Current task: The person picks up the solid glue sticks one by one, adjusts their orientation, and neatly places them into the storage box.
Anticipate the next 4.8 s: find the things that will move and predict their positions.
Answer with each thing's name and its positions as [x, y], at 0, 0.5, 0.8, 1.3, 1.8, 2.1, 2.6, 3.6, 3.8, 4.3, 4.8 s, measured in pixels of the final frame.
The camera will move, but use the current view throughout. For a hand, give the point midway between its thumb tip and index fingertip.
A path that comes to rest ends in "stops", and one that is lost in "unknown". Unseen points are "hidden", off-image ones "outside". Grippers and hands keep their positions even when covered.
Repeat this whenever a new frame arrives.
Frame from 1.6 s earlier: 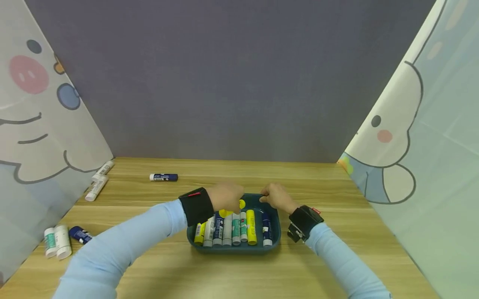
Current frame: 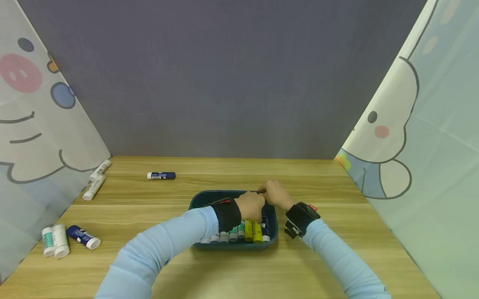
dark blue glue stick: [162, 175] [162, 175] [162, 175] [162, 175] [162, 175] [164, 175] [166, 174] [167, 176] [166, 176] [168, 175] [173, 175]
left hand: [261, 221] [256, 215] [247, 200] [219, 178] [191, 172] [179, 169] [165, 173] [162, 179] [162, 180] [164, 179] [172, 178]

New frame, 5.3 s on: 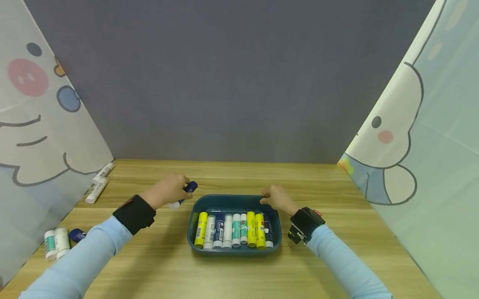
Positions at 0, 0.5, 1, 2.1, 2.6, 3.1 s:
dark blue glue stick: [183, 194] [196, 216] [202, 223] [205, 229] stops
left hand: [187, 193] [202, 219] [207, 225] [205, 227] [203, 227] [191, 212]

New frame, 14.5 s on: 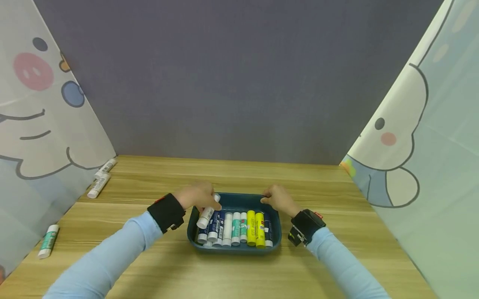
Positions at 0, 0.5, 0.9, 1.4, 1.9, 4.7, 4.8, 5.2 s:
green and white glue stick: [49, 241] [49, 241] [49, 241] [49, 241] [49, 241] [71, 227] [81, 223] [133, 204]

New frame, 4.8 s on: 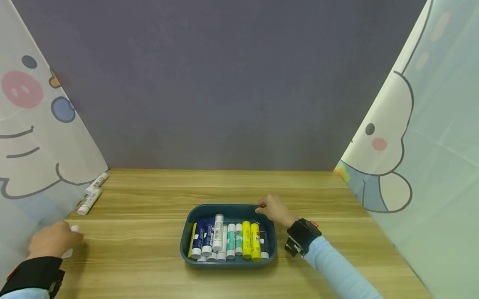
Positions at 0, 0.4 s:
green and white glue stick: [70, 242] [123, 220]
left hand: [65, 245] [121, 223]

